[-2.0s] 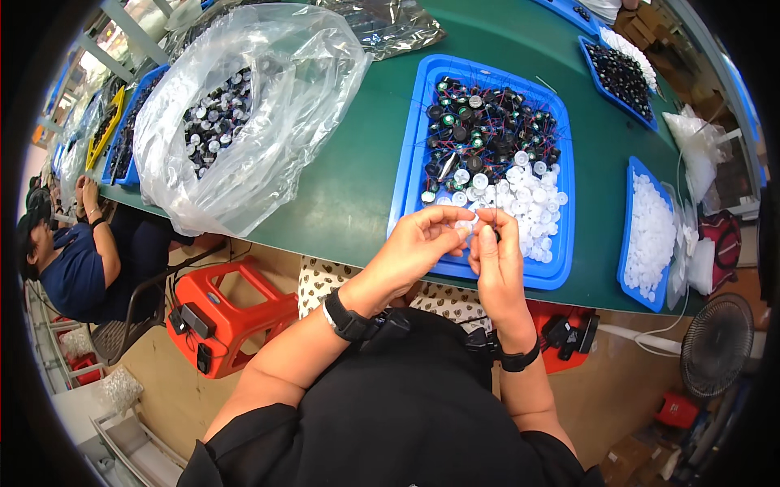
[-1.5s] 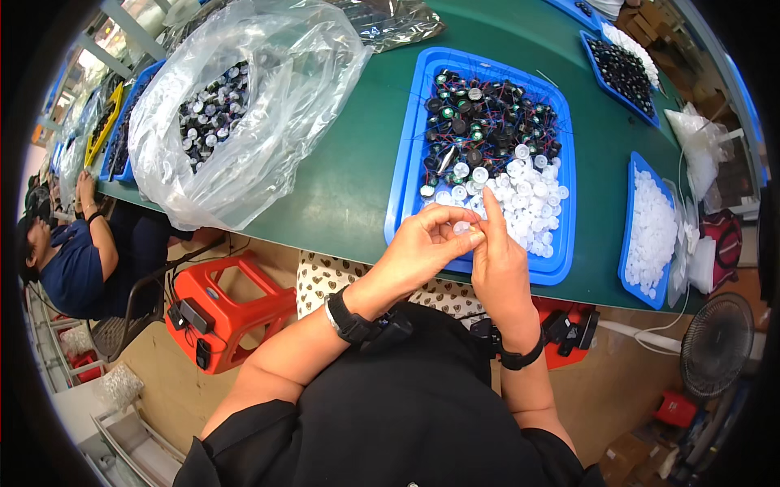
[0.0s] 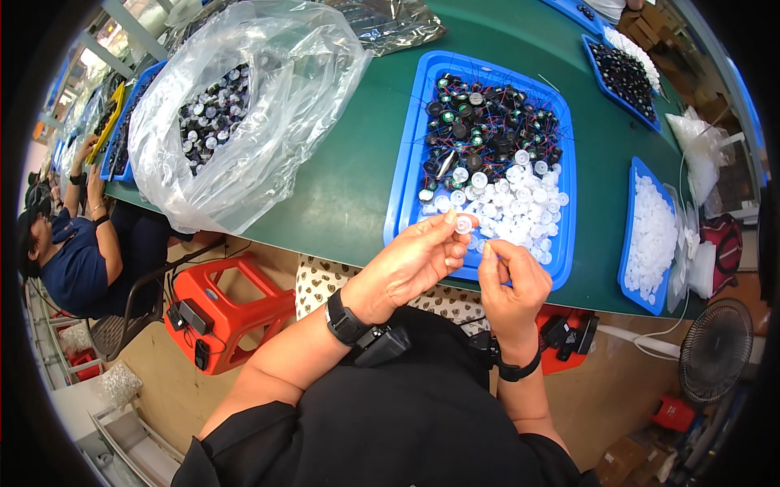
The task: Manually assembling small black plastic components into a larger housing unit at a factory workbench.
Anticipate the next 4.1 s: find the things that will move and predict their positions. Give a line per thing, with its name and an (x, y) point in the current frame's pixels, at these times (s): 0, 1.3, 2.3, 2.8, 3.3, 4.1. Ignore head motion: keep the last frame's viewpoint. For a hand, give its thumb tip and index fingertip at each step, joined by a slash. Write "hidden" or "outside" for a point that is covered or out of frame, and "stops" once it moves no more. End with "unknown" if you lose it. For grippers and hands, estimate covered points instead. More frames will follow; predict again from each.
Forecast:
white round plastic cap: (463, 224) (468, 229) (472, 236) stops
left hand: (451, 213)/(474, 221) (458, 222)/(476, 218) (465, 231)/(480, 229) stops

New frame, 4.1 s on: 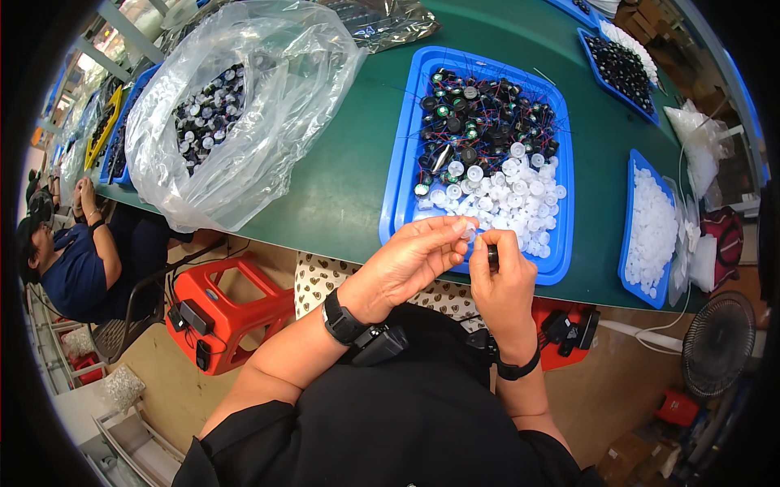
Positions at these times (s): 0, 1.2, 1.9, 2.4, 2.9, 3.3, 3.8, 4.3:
white round plastic cap: (468, 230) (470, 230) (470, 229) (470, 237) (476, 236) (478, 238) (482, 237) (484, 235)
black round component with wires: (492, 257) (490, 257) (489, 249) (484, 243) (473, 242) stops
left hand: (459, 222)/(475, 224) (461, 222)/(476, 224) (464, 226)/(475, 225) (473, 243)/(473, 225) (472, 250)/(468, 208) (474, 252)/(475, 238) (471, 253)/(472, 223) (473, 251)/(475, 223)
right hand: (478, 244)/(487, 243) (477, 244)/(485, 245) (477, 236)/(481, 235) (476, 245)/(482, 226) (483, 231)/(485, 230) (488, 230)/(491, 227) (488, 227)/(482, 232) (493, 221)/(485, 231)

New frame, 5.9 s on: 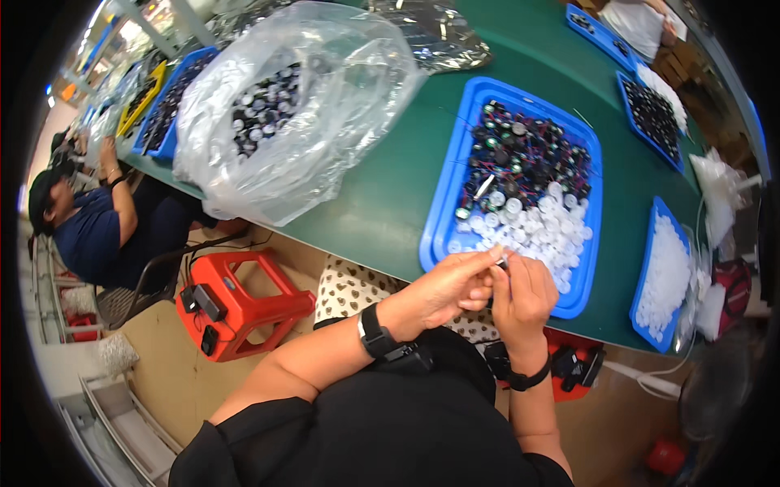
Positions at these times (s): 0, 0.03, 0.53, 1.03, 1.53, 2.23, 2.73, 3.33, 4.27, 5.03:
white round plastic cap: hidden hidden hidden hidden hidden (468, 236) (477, 245) (479, 245) (481, 248) (486, 253)
left hand: (491, 244)/(500, 267) (493, 244)/(502, 266) (375, 146)/(382, 135) (455, 234)/(462, 223) (451, 246)/(456, 235) (457, 227)/(470, 225) (465, 237)/(479, 236) (467, 237)/(475, 235) (470, 239)/(476, 241) (475, 246)/(480, 238)
right hand: (491, 266)/(505, 250) (492, 267)/(506, 253) (516, 227)/(519, 211) (496, 213)/(498, 202) (461, 214)/(468, 213) (490, 243)/(493, 246) (495, 259)/(498, 258) (499, 269)/(504, 272) stops

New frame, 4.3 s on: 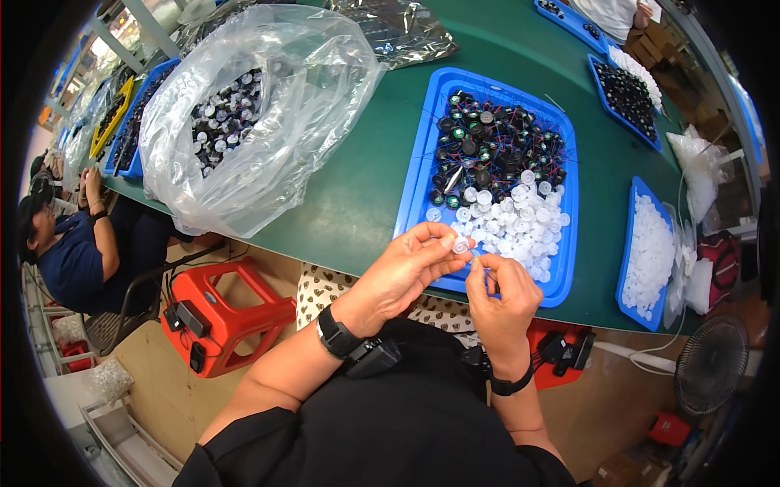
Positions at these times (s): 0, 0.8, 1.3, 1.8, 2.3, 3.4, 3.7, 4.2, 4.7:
black round component with wires: (491, 280) (490, 282) (491, 274) (489, 271) (488, 267) (500, 260) (503, 259) (499, 266) (496, 260)
left hand: (448, 236)/(455, 237) (454, 243)/(459, 234) (456, 244)/(457, 228) (458, 244)/(460, 234) (458, 245)/(460, 233) (462, 248)/(461, 231) stops

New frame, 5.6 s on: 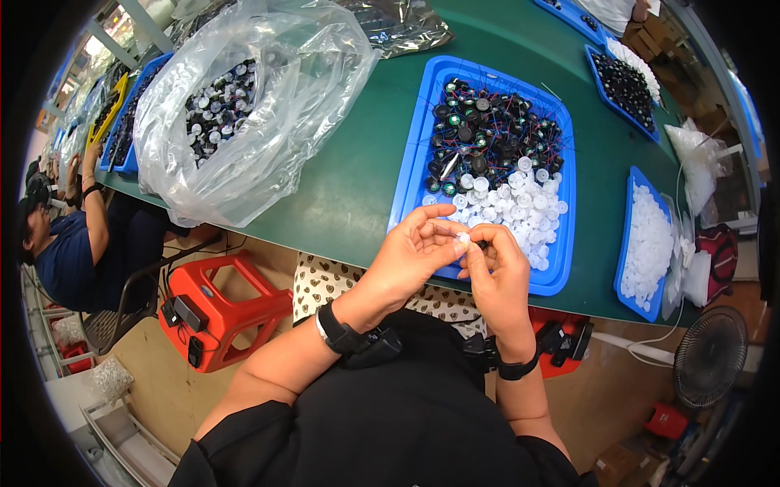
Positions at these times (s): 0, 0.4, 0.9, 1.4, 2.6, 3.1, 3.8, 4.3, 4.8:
white round plastic cap: (462, 241) (468, 239) (455, 245) (478, 236) (475, 237) (483, 237) (480, 239) (472, 227) hidden
black round component with wires: (480, 246) (478, 240) hidden hidden (468, 234) (475, 237) (471, 241) (468, 234) hidden
left hand: (461, 242)/(455, 211) (465, 252)/(453, 184) (459, 254)/(451, 190) (477, 251)/(474, 194) (463, 243)/(469, 230) (471, 250)/(474, 229) (470, 254)/(472, 235) (456, 221)/(465, 242) (417, 189)/(434, 205)
right hand: (470, 244)/(472, 240) (473, 249)/(475, 232) (471, 239)/(478, 240) (487, 230)/(490, 229) (485, 232)/(486, 229) (492, 227)/(483, 228) (489, 228)/(487, 236) (457, 243)/(470, 215) (446, 247)/(463, 214)

